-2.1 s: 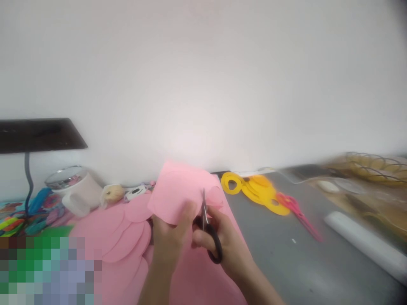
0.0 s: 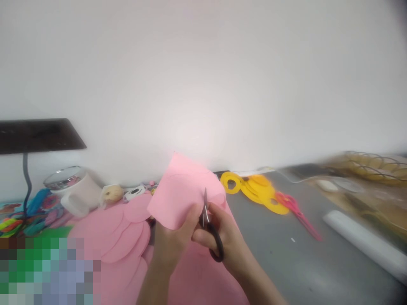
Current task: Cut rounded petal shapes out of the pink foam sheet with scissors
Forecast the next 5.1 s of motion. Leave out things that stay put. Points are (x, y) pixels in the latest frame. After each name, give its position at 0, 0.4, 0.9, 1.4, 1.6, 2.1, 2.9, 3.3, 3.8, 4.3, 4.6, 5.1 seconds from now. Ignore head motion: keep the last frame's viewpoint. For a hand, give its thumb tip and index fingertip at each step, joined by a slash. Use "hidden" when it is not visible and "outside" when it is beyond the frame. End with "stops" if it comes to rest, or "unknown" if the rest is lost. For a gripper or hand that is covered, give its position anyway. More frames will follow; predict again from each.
left hand: (196, 203)/(191, 208) (196, 203)/(186, 203) (195, 204)/(191, 215) (194, 202)/(187, 203) (197, 204)/(193, 211) (195, 204)/(191, 214) (192, 204)/(185, 211) (196, 202)/(190, 200) (196, 203)/(190, 200) (196, 203)/(191, 200) (197, 203)/(194, 202) (195, 203)/(182, 193)
right hand: (184, 237)/(198, 221) (184, 238)/(199, 224) (184, 236)/(196, 221) (182, 239)/(196, 221) (184, 238)/(201, 223) (183, 238)/(201, 224) (183, 235)/(197, 223) (184, 234)/(200, 229) (186, 234)/(205, 234) stops

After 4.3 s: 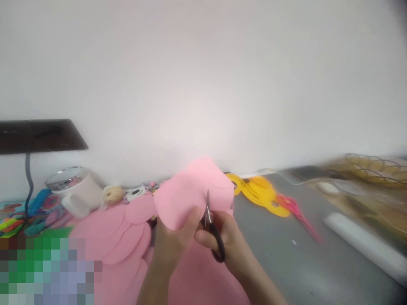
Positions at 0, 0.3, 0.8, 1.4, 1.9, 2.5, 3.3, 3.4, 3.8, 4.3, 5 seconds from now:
left hand: (198, 204)/(192, 201) (199, 205)/(196, 203) (197, 205)/(183, 194) (197, 206)/(192, 203) (195, 204)/(188, 204) (197, 205)/(181, 189) (191, 206)/(174, 190) (191, 204)/(175, 190) (197, 205)/(180, 190) (195, 206)/(179, 192) (194, 204)/(183, 200)
right hand: (189, 237)/(207, 237) (187, 239)/(205, 235) (189, 237)/(208, 235) (189, 237)/(203, 235) (191, 238)/(198, 235) (193, 237)/(206, 233) (196, 235)/(205, 237) (196, 236)/(204, 238) (191, 236)/(203, 225) (195, 235)/(205, 235) (194, 236)/(198, 227)

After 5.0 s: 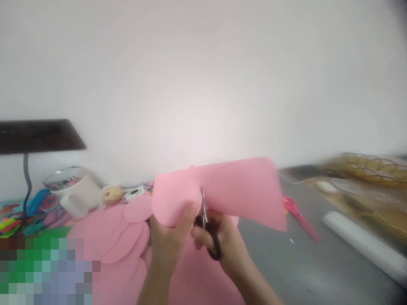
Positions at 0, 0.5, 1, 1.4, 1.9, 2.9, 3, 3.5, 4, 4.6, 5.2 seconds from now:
pink foam petal piece: (188, 196) (187, 198) (185, 199) (182, 195) (180, 200) (177, 198) (177, 199) (178, 201) (177, 202) (176, 200) (179, 202)
left hand: (192, 203)/(181, 200) (194, 203)/(175, 189) (193, 206)/(179, 199) (191, 204)/(182, 211) (194, 202)/(185, 198) (190, 202)/(181, 205) (192, 203)/(182, 204) (191, 204)/(181, 200) (191, 204)/(179, 200) (192, 203)/(182, 204) (194, 204)/(179, 194)
right hand: (191, 235)/(195, 226) (189, 234)/(200, 227) (193, 234)/(201, 231) (193, 233)/(197, 229) (192, 236)/(200, 228) (186, 237)/(198, 234) (185, 238)/(196, 234) (187, 236)/(197, 229) (192, 237)/(198, 234) (183, 239)/(195, 233) (185, 239)/(199, 229)

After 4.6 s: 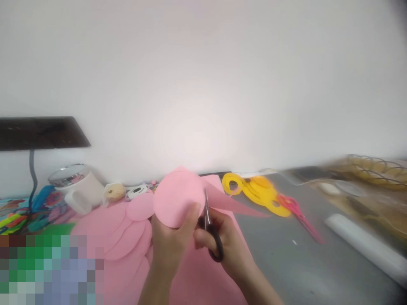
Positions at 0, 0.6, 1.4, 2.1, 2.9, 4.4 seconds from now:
left hand: (196, 202)/(186, 202) (198, 203)/(182, 192) (193, 201)/(183, 202) (197, 203)/(182, 203) (192, 203)/(180, 199) (193, 201)/(187, 206)

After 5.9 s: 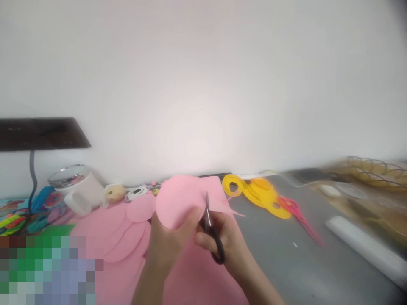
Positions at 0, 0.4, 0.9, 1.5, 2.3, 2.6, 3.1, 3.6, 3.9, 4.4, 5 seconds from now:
left hand: (198, 205)/(193, 211) (195, 204)/(179, 195) (195, 202)/(191, 203) (198, 207)/(196, 219) (195, 204)/(194, 216) (198, 207)/(196, 214) (198, 207)/(197, 221) (196, 207)/(195, 220) (198, 207)/(195, 215) (200, 209)/(199, 211) (197, 207)/(195, 216)
right hand: (191, 239)/(208, 237) (189, 240)/(206, 235) (194, 239)/(200, 233) (193, 239)/(208, 237) (196, 239)/(202, 239) (195, 238)/(207, 237) (195, 237)/(206, 236) (196, 236)/(201, 238) (194, 236)/(201, 236) (195, 236)/(210, 233) (198, 234)/(204, 236)

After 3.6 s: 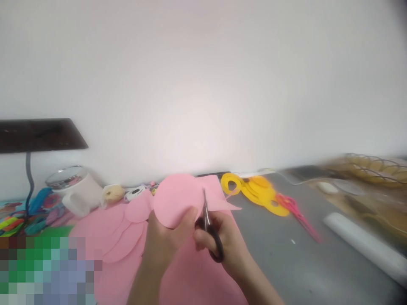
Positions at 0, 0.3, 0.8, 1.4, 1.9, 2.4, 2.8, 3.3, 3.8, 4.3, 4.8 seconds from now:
black-handled scissors: (208, 225) (208, 225) (209, 224) (209, 224) (207, 225) (209, 225) (208, 225) (208, 225) (209, 225) (208, 225) (219, 211)
left hand: (193, 207)/(192, 220) (195, 206)/(193, 214) (198, 208)/(197, 210) (194, 207)/(192, 216) (192, 202)/(189, 209) (195, 210)/(190, 207) (191, 205)/(189, 209) (187, 202)/(184, 209) (191, 207)/(186, 206) (189, 204)/(185, 208) (192, 207)/(182, 228)
right hand: (194, 236)/(199, 237) (192, 235)/(199, 235) (193, 235)/(207, 233) (195, 233)/(202, 236) (193, 238)/(201, 240) (191, 237)/(202, 232) (193, 234)/(201, 237) (192, 237)/(199, 238) (194, 236)/(205, 236) (193, 233)/(197, 235) (200, 209)/(204, 202)

